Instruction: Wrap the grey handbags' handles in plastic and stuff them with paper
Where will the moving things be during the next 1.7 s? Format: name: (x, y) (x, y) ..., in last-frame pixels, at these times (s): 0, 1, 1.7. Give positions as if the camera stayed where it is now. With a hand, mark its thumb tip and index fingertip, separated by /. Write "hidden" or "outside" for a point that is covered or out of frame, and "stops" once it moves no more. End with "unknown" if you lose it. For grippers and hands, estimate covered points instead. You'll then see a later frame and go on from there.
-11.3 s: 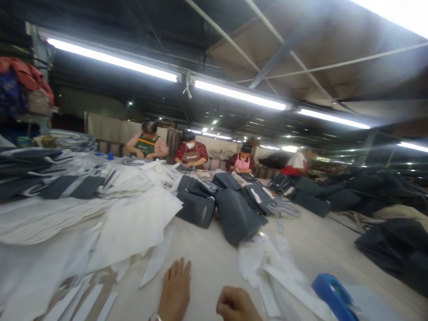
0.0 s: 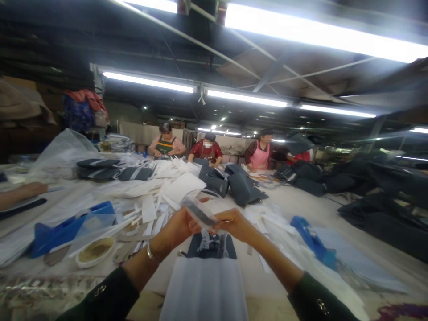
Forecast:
dark grey handbag with plastic-wrapped strap: (213, 247) (201, 267) (212, 260)
left hand: (196, 198)/(209, 199) (212, 243)/(216, 248) (214, 242)/(221, 255)

